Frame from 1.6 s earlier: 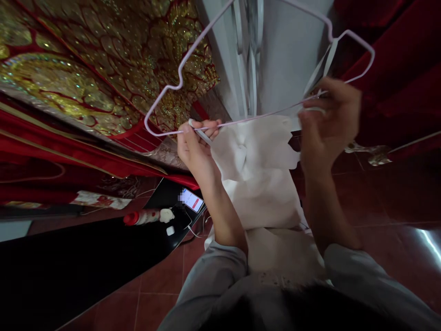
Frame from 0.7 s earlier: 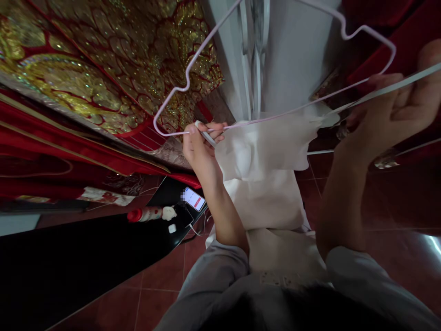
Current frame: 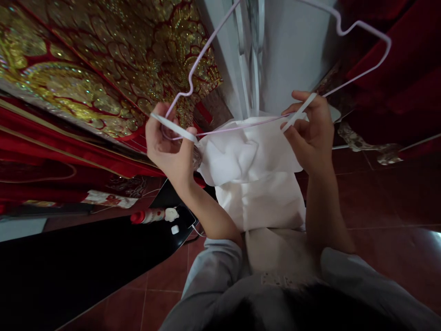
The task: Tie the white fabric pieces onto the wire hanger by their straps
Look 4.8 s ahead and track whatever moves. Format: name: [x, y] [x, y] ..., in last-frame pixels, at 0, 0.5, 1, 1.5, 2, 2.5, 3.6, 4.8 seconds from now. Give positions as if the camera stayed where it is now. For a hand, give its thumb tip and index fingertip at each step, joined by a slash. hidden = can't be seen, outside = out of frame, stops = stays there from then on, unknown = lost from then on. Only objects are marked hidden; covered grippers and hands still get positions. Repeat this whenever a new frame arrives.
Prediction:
pink wire hanger: [274, 63] [278, 61] [267, 61] [270, 61] [267, 66] [273, 64] [283, 60] [261, 63]
left hand: [189, 125]/[165, 108] [179, 116]/[174, 115] [185, 122]/[184, 129] [191, 125]/[188, 131] [215, 138]/[225, 141] [168, 140]/[170, 129] [199, 128]/[208, 136] [196, 129]/[210, 136]
right hand: [281, 128]/[292, 98] [276, 132]/[288, 101] [383, 69]/[393, 57] unknown

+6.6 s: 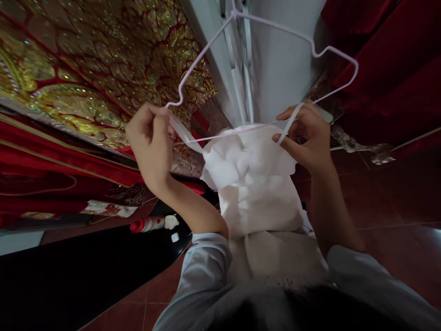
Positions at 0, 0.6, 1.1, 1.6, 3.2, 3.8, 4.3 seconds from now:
pink wire hanger: [260, 72] [260, 74] [256, 73] [254, 71] [247, 77] [252, 73] [258, 74]
left hand: [165, 111]/[175, 126] [179, 110]/[176, 106] [195, 133]/[191, 134] [196, 137]/[191, 140] [190, 132]/[199, 138] [190, 134]/[199, 138] [195, 134]/[203, 139]
right hand: [269, 141]/[277, 125] [271, 139]/[277, 122] [298, 108]/[304, 87] unknown

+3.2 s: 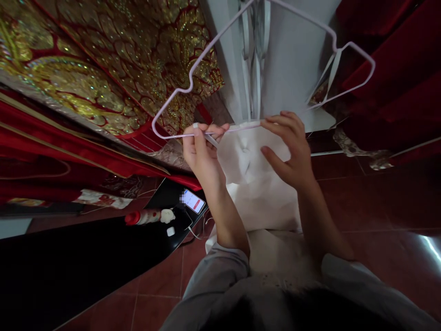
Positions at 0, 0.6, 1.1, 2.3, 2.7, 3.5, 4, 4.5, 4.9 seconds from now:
pink wire hanger: [263, 66] [269, 63] [275, 64] [278, 67] [277, 66] [275, 67] stops
left hand: [197, 123]/[206, 130] [198, 124]/[206, 130] [203, 125]/[210, 131] [191, 99]/[197, 98] [180, 117]/[172, 113] [190, 128]/[183, 129] [208, 133]/[214, 133] [165, 116]/[152, 100] [184, 125]/[187, 122]
right hand: [268, 146]/[266, 123] [338, 86]/[343, 46] unknown

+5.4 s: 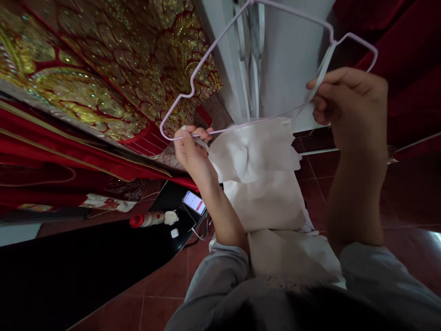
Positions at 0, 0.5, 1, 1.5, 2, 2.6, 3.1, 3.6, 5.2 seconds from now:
pink wire hanger: [269, 68] [274, 66] [273, 69] [273, 69] [282, 66] [276, 65] [268, 67] [264, 69] [268, 65]
left hand: [181, 129]/[191, 132] [180, 129]/[191, 133] [166, 146]/[157, 133] [160, 121]/[172, 105] [175, 93]/[187, 120] [179, 129]/[185, 135] [174, 127]/[179, 136] [207, 140]/[214, 141] [198, 130]/[205, 133]
right hand: [319, 90]/[312, 83] [371, 73]/[404, 35] [277, 134]/[285, 99] [278, 132]/[282, 105] [283, 129]/[287, 105] [359, 75]/[385, 57] [319, 101]/[326, 47] [268, 139]/[267, 122] [401, 86]/[352, 81]

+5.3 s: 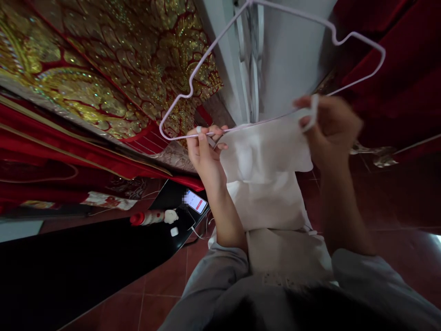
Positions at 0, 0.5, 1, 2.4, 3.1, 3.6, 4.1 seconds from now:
pink wire hanger: [271, 68] [283, 68] [282, 69] [273, 69] [267, 71] [265, 65] [263, 67]
left hand: [202, 130]/[207, 132] [173, 131]/[158, 123] [187, 106]/[189, 118] unknown
right hand: [310, 117]/[311, 103] [305, 119]/[303, 113] [303, 122]/[303, 116] [264, 142]/[261, 126] [269, 143]/[268, 121] [311, 89]/[308, 63] [327, 87]/[382, 9]

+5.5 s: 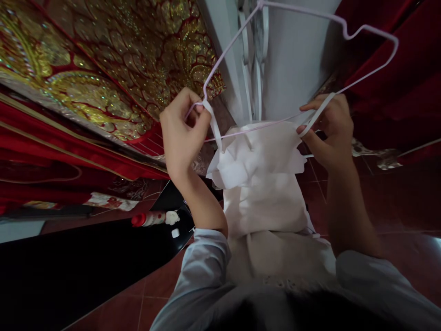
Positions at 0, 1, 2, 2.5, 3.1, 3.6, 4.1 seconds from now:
pink wire hanger: [287, 68] [275, 68] [265, 74] [268, 71] [266, 71] [266, 72] [276, 72]
left hand: [212, 106]/[203, 116] [188, 129]/[193, 134] [163, 128]/[159, 119] [192, 131]/[207, 139] [196, 130]/[206, 138] [199, 131]/[209, 137] [172, 125]/[170, 110]
right hand: [292, 134]/[297, 113] [316, 84]/[333, 45] [269, 146]/[269, 125] unknown

